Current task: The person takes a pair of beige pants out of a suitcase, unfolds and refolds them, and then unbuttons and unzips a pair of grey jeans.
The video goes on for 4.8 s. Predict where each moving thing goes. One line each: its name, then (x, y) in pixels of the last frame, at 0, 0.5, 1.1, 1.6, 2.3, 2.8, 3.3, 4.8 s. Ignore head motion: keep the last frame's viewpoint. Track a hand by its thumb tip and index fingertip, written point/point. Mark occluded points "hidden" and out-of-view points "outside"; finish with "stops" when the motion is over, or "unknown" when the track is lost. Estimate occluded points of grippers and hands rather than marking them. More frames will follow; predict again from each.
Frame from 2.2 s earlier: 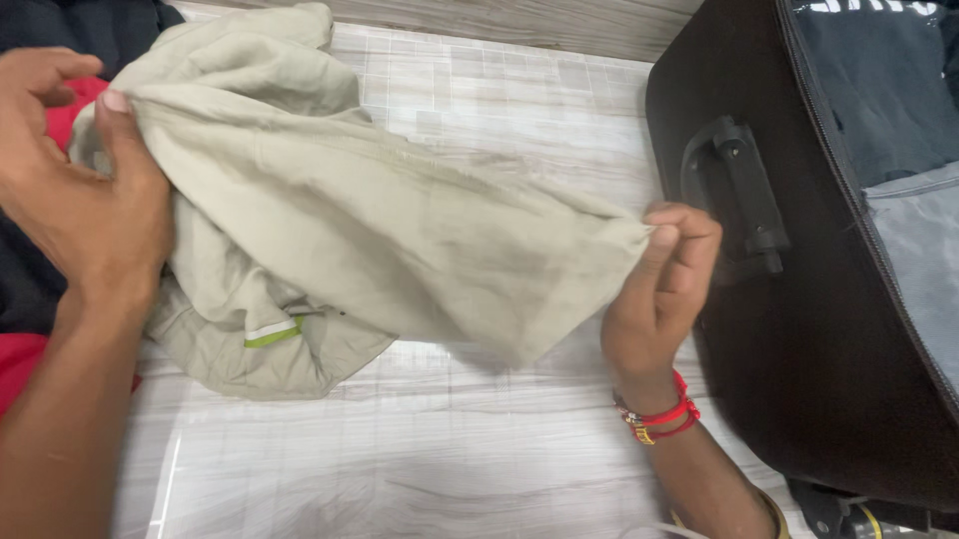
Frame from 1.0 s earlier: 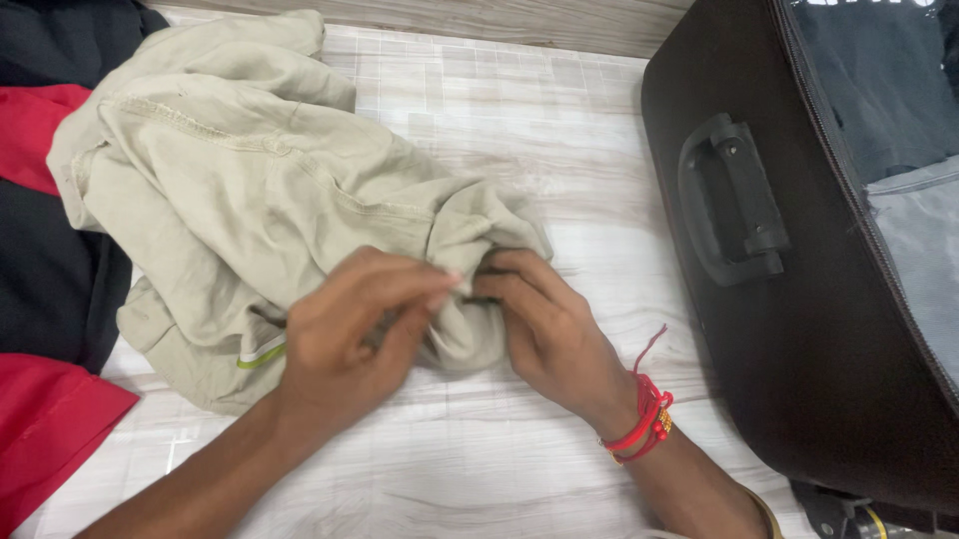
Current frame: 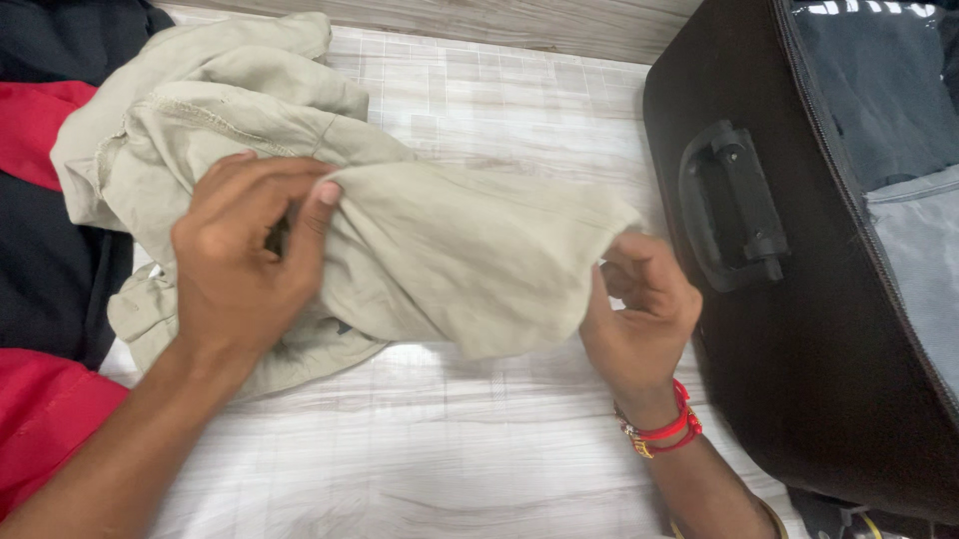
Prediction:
beige pants: (330, 210) (307, 169) (302, 195) (292, 198) (327, 187) (277, 195) (301, 173) (287, 197)
left hand: (323, 190)/(318, 193) (344, 236)/(352, 220) (408, 252)/(404, 243) (463, 316)/(451, 267) (317, 182)/(301, 172) (437, 294)/(438, 279) (367, 220)/(349, 210) (445, 300)/(429, 262)
right hand: (568, 265)/(592, 235) (562, 260)/(576, 248) (623, 235)/(633, 212) (536, 291)/(528, 260) (657, 217)/(647, 206) (569, 273)/(548, 270) (636, 225)/(645, 203) (516, 302)/(524, 267)

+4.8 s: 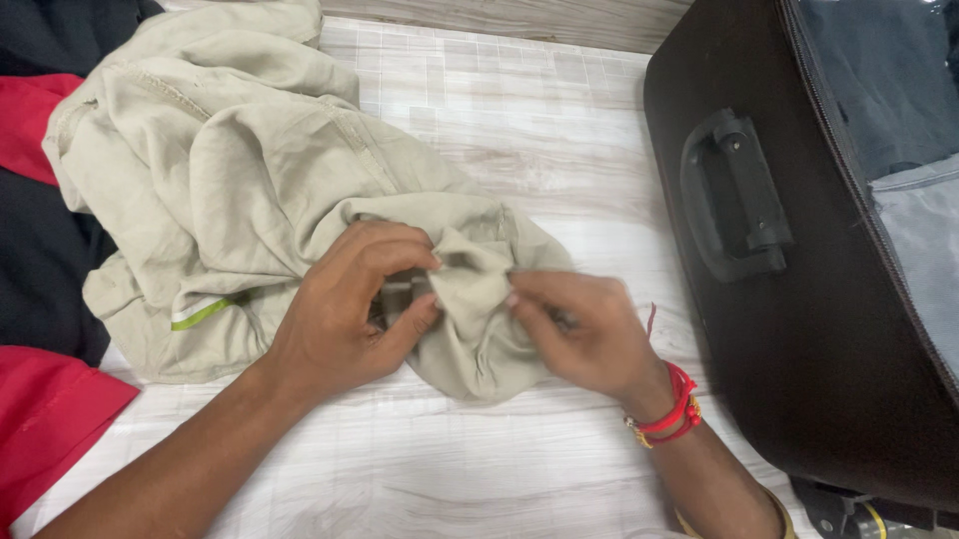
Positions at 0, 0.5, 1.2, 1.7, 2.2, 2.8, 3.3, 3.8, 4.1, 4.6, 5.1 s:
beige pants: (285, 195) (291, 193) (350, 195) (424, 208) (467, 272) (522, 235) (450, 202) (433, 184) (451, 181) (455, 182) (464, 195)
left hand: (445, 297)/(429, 259) (459, 312)/(461, 283) (451, 332)/(459, 290) (445, 289)/(426, 237) (337, 202)/(285, 146) (487, 392)/(489, 373) (473, 349)/(493, 285) (474, 332)/(456, 269) (446, 317)/(445, 281) (459, 311)/(451, 285) (503, 383)/(494, 364)
right hand: (516, 299)/(524, 264) (583, 270)/(579, 237) (525, 295)/(531, 272) (523, 303)/(535, 265) (584, 252)/(587, 226) (559, 268)/(607, 166) (517, 364)/(520, 320) (577, 261)/(571, 209) (462, 365)/(427, 316) (617, 238)/(597, 205) (522, 304)/(530, 271)

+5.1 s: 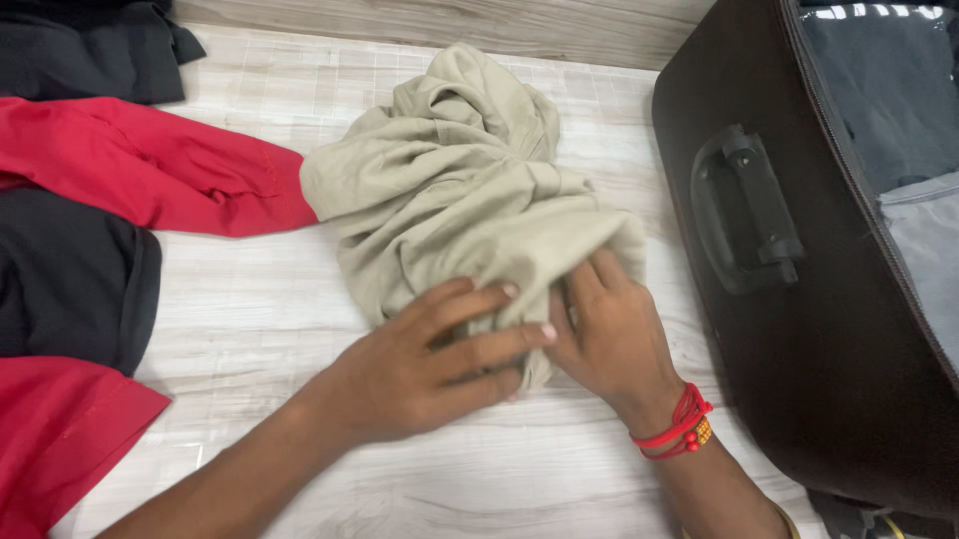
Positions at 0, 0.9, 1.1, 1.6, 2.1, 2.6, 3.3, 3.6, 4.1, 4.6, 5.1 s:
beige pants: (472, 202) (440, 190) (474, 203) (476, 117) (458, 124) (443, 134) (440, 132) (428, 134) (437, 126) (427, 135) (428, 138)
left hand: (512, 386)/(503, 367) (144, 121)/(155, 121) (380, 243)/(383, 187) (419, 169)/(451, 96) (501, 327)/(506, 275) (489, 311)/(497, 235) (398, 206)/(390, 186) (478, 325)/(500, 332) (448, 264)/(451, 234) (371, 231)/(379, 225) (467, 302)/(453, 296)
right hand: (529, 309)/(536, 276) (731, 233)/(705, 222) (690, 249)/(650, 242) (644, 251)/(622, 236) (488, 346)/(486, 305) (532, 287)/(559, 236) (594, 254)/(635, 229) (531, 285)/(585, 182) (521, 291)/(517, 278) (523, 310)/(521, 312) (512, 291)/(495, 262)

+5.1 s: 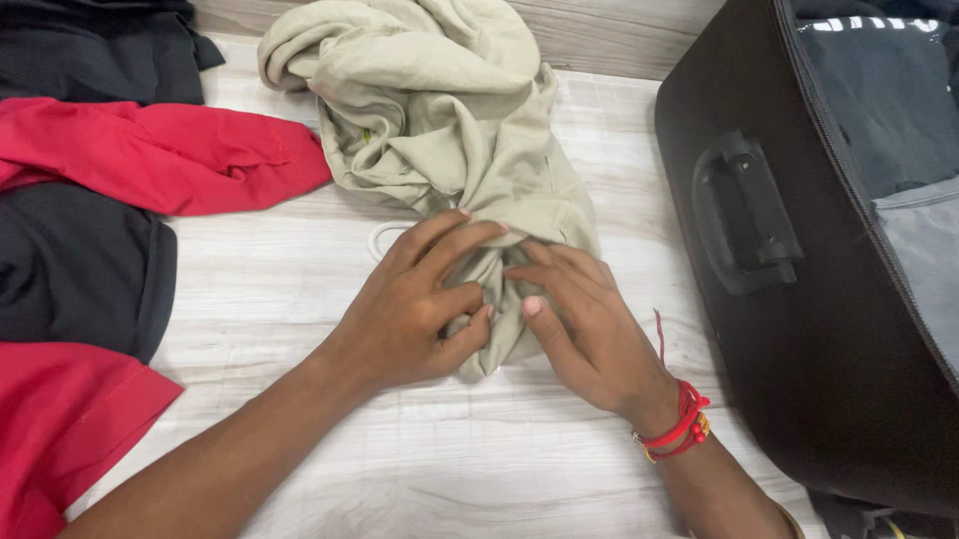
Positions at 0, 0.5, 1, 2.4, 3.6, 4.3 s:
beige pants: (457, 157) (466, 158) (463, 162) (455, 168) (484, 198) (480, 244)
left hand: (487, 315)/(473, 308) (455, 279)/(462, 240) (479, 318)/(485, 306) (384, 196)/(400, 208) (443, 250)/(441, 195) (488, 505)/(474, 448)
right hand: (531, 305)/(516, 277) (531, 345)/(566, 373) (534, 304)/(568, 233) (609, 256)/(647, 222) (569, 361)/(530, 313) (626, 248)/(651, 204)

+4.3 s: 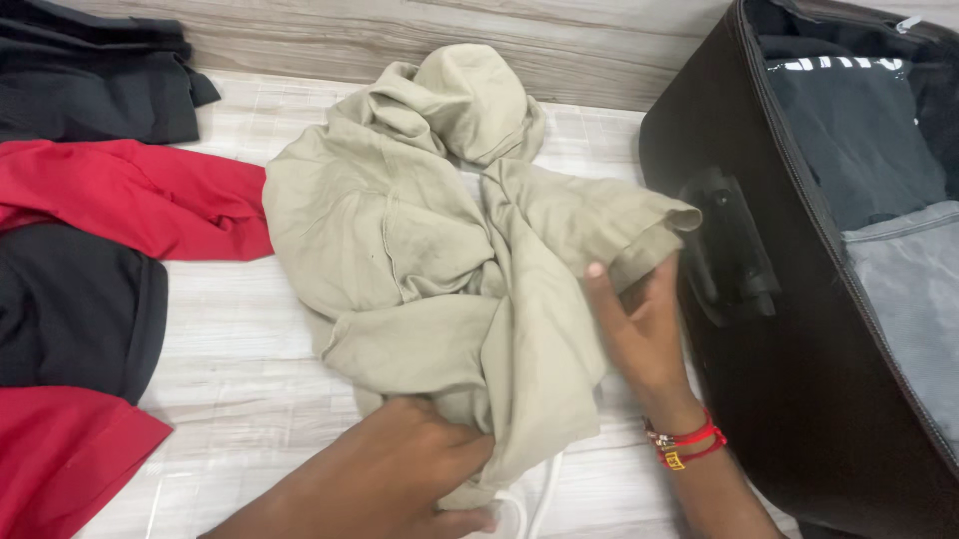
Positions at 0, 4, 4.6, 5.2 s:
beige pants: (457, 269) (177, 52) stops
grey jeans: (911, 292) (911, 292) (911, 292) (932, 319)
left hand: (476, 531)/(461, 473) (12, 420)/outside (615, 377)/(615, 336) (874, 354)/(848, 312)
right hand: (599, 265)/(622, 220) (228, 364)/(212, 345) (888, 323)/(870, 308) (948, 302)/outside

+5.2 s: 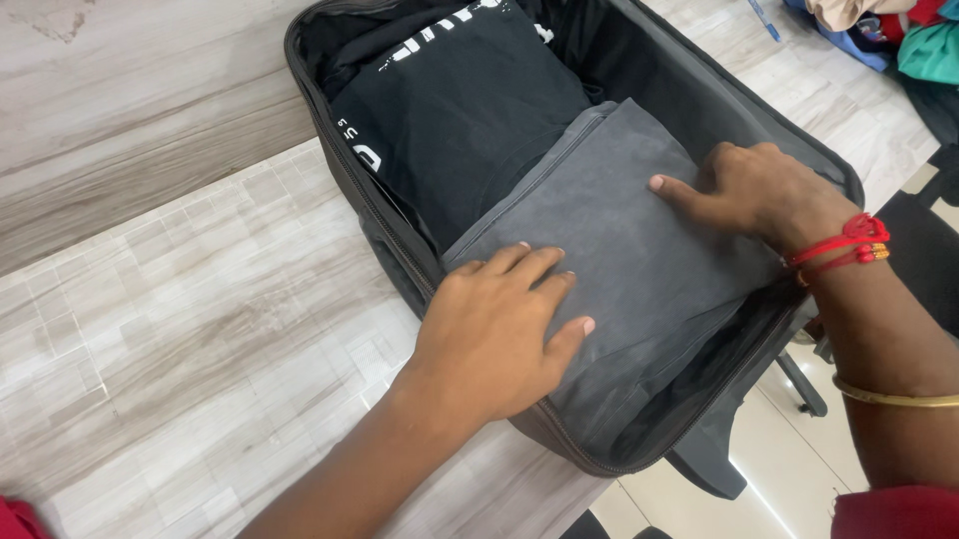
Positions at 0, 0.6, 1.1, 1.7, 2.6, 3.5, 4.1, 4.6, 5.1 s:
grey jeans: (622, 255) (661, 214) (386, 287) (303, 381) (178, 427) (110, 472) (56, 469) (91, 467) outside
left hand: (587, 325)/(561, 281) (572, 290)/(546, 244) (216, 396)/(394, 349) (142, 441)/(154, 407) outside/(155, 519) (285, 534)/(225, 521) outside outside outside
right hand: (662, 185)/(725, 188) (709, 143)/(735, 129) outside/(323, 513) (450, 447)/(429, 397) (364, 432)/(326, 364) outside (237, 447)/(202, 356) (220, 487)/(237, 359) (145, 510)/(83, 491)

